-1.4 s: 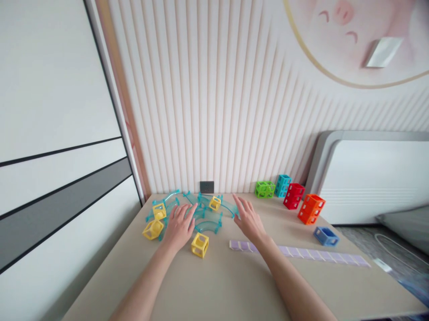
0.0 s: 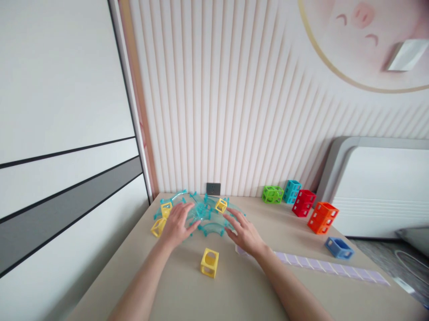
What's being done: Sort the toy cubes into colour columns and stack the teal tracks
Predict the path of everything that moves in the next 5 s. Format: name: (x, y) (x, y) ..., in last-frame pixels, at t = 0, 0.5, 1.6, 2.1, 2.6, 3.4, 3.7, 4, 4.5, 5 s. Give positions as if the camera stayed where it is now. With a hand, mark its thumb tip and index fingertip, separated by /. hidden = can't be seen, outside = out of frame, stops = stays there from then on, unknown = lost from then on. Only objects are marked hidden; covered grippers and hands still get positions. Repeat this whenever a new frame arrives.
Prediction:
translucent teal square track piece: (200, 211) (141, 211) (141, 215) (141, 237) (145, 235) stops
translucent teal square track piece: (232, 223) (244, 223) (249, 225) stops
orange cube: (318, 226) (318, 226) (318, 226) (318, 226) (283, 220) (224, 211) (204, 199) (197, 195) (200, 197) (200, 197)
orange cube: (322, 218) (322, 218) (322, 218) (322, 218) (289, 212) (233, 202) (212, 191) (217, 183) (219, 190) (212, 193)
orange cube: (327, 210) (327, 210) (327, 210) (327, 210) (326, 206) (240, 193) (220, 182) (224, 176) (227, 183) (220, 186)
left hand: (196, 219)/(193, 205) (151, 210)/(137, 211) (148, 213)/(134, 215) (142, 238)/(135, 238) (145, 226)/(139, 222) (214, 221)/(212, 203) (207, 199)/(206, 190) (197, 195)/(195, 186) (198, 198)/(199, 190) (212, 202)/(213, 186)
right hand: (227, 227)/(222, 214) (244, 227)/(241, 219) (208, 254)/(201, 236) (207, 257)/(201, 240) (309, 203)/(330, 195) (237, 200)/(243, 188) (217, 187)/(224, 176) (219, 184)/(228, 172) (220, 191)/(227, 182) (214, 191)/(220, 185)

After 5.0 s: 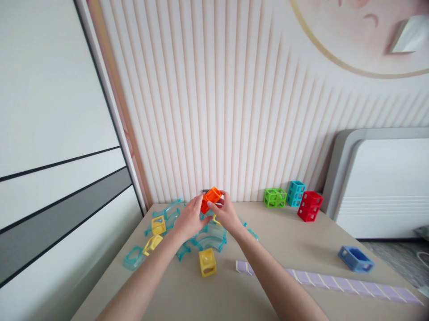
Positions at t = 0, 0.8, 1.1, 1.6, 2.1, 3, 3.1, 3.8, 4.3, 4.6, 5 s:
orange cube: (206, 204) (184, 216) (184, 215) (181, 217) stops
orange cube: (214, 196) (201, 230) stops
green cube: (269, 194) (269, 194) (269, 194) (268, 195) (267, 196) (207, 226) (208, 227) (212, 232) (213, 230) (209, 229) (205, 224)
green cube: (271, 200) (271, 200) (271, 200) (269, 203) (266, 206) (209, 246) (210, 247) (213, 252) (211, 250) (202, 250) (195, 238)
green cube: (279, 194) (279, 194) (279, 194) (277, 196) (275, 197) (220, 222) (221, 223) (226, 230) (229, 229) (228, 230) (225, 230)
green cube: (281, 200) (281, 200) (281, 200) hidden hidden (227, 239) (228, 239) (230, 248) stops
left hand: (207, 214)/(207, 196) (178, 222)/(185, 210) (181, 220)/(184, 208) (188, 212)/(189, 208) (199, 228)/(202, 225) (212, 251)/(196, 217) (212, 251)/(197, 219) (214, 258)/(202, 224) (211, 256)/(206, 225) (201, 246)/(208, 225) (188, 226)/(202, 221)
right hand: (207, 202)/(215, 194) (202, 241)/(202, 226) (202, 247)/(200, 225) (261, 192)/(265, 184) (268, 197)/(275, 192) (229, 250)/(230, 224) (232, 247)/(229, 225) (233, 240)/(226, 229) (236, 237)/(228, 226) (236, 238)/(228, 227) (237, 237)/(226, 231)

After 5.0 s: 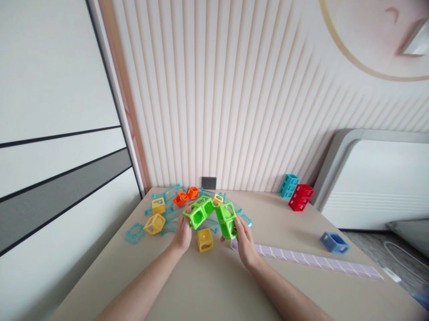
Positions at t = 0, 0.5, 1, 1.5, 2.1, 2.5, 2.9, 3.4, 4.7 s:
green cube: (206, 206) (212, 214) (209, 206) (210, 205) (205, 199) (183, 196) (181, 210) (180, 215) (177, 214)
green cube: (196, 218) (198, 219) (197, 215) (203, 214) (205, 219) (181, 214) (176, 222) (179, 232) (165, 257)
green cube: (225, 212) (229, 211) (228, 210) (227, 209) (225, 212) (226, 212) (224, 215) (223, 217) (216, 225)
green cube: (229, 229) (233, 228) (232, 226) (231, 224) (229, 228) (231, 228) (230, 232) (229, 237) (224, 244)
left hand: (190, 207)/(202, 204) (198, 211)/(206, 211) (194, 207)/(204, 206) (201, 214)/(206, 200) (203, 220)/(202, 203) (182, 213)/(178, 197) (180, 219)/(178, 202) (182, 226)/(185, 209) (149, 258)/(170, 242)
right hand: (236, 218)/(225, 214) (240, 214)/(225, 220) (237, 213)/(226, 221) (236, 213)/(226, 223) (235, 215)/(224, 222) (236, 215)/(224, 222) (234, 218)/(224, 224) (232, 221)/(221, 224) (226, 227)/(218, 224)

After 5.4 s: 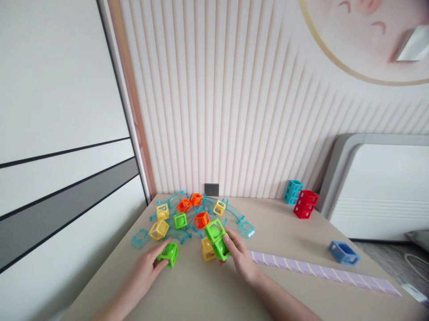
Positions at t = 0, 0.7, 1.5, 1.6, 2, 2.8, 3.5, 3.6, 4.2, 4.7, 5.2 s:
green cube: (215, 231) (196, 252) (183, 190) stops
green cube: (223, 250) (210, 254) (239, 196) (239, 195) (234, 199) stops
red cube: (302, 212) (302, 212) (302, 212) (302, 212) (302, 212) (218, 221) (208, 261) (210, 264) (214, 275) (210, 272) (207, 266)
red cube: (306, 204) (306, 204) (306, 204) (306, 204) (306, 204) (227, 216) (226, 230) (224, 233) (228, 243) (223, 246) (217, 237)
red cube: (309, 196) (309, 196) (309, 196) (309, 196) (309, 196) (237, 210) (239, 237) (240, 236) (236, 229) (232, 231) (234, 197)
left hand: (165, 259)/(172, 240) (192, 264)/(199, 232) (180, 194)/(181, 190) (182, 194)/(182, 190) (180, 197)/(184, 189) (209, 231)/(211, 213) (205, 254)/(213, 245) (209, 259)/(215, 248) (213, 283)/(219, 256) (211, 285)/(218, 243) (208, 281)/(212, 239)
right hand: (224, 235)/(217, 231) (208, 269)/(202, 242) (241, 207)/(240, 197) (239, 207)/(238, 197) (278, 191)/(283, 181) (233, 220)/(226, 208) (234, 241)/(238, 224) (235, 242)/(243, 223) (238, 227)/(232, 221) (236, 230)/(229, 219) (233, 200)/(233, 189)

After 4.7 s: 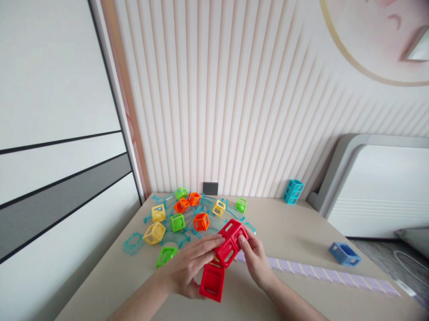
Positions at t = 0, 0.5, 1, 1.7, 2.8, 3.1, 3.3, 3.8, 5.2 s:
red cube: (212, 282) (210, 276) (214, 281) (211, 261) (135, 266) (144, 258) (144, 257) (150, 245) (150, 245)
red cube: (226, 251) (221, 243) (223, 248) (216, 230) (233, 213) stops
red cube: (235, 235) (236, 197) (228, 190) stops
left hand: (215, 299)/(223, 251) (212, 296)/(217, 247) (211, 275)/(221, 255) (217, 280)/(214, 235) (131, 270)/(138, 247) (141, 261)/(144, 236) (141, 261)/(147, 237) (159, 262)/(170, 248) (174, 250)/(184, 234)
right hand: (240, 235)/(232, 221) (235, 201)/(235, 189) (228, 191)/(228, 187) (219, 231)/(209, 220) (233, 218)/(228, 207) (244, 223)/(238, 213) (259, 239)/(253, 231) (265, 266)/(257, 259) (284, 233)/(281, 220)

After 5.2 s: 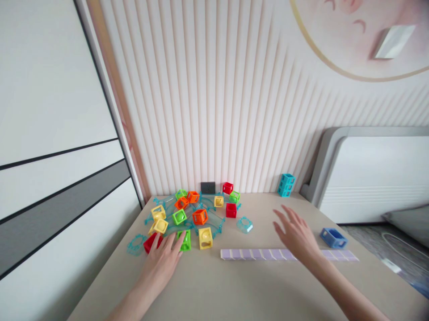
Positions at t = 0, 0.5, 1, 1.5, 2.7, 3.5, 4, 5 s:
blue cube: (333, 237) (323, 232) (238, 196) (206, 188) (208, 196) stops
joined pair of teal cubes: (288, 181) (288, 181) (288, 181) (288, 181) (256, 180) (207, 229) (210, 232) (210, 235)
teal cube: (284, 193) (284, 193) (284, 193) (284, 193) (271, 181) (230, 240) (232, 238) (238, 247)
left hand: (175, 248)/(185, 232) (209, 243)/(218, 227) (205, 247)/(218, 232) (203, 248)/(220, 230) (213, 247)/(220, 227) (197, 233)/(197, 220) (207, 242)/(205, 226) (204, 243)/(204, 235)
right hand: (277, 223)/(274, 212) (321, 233)/(319, 223) (237, 198)/(233, 190) (205, 195)/(203, 186) (265, 185)/(271, 184) (222, 250)/(217, 242) (223, 247)/(221, 246) (229, 245)/(229, 230)

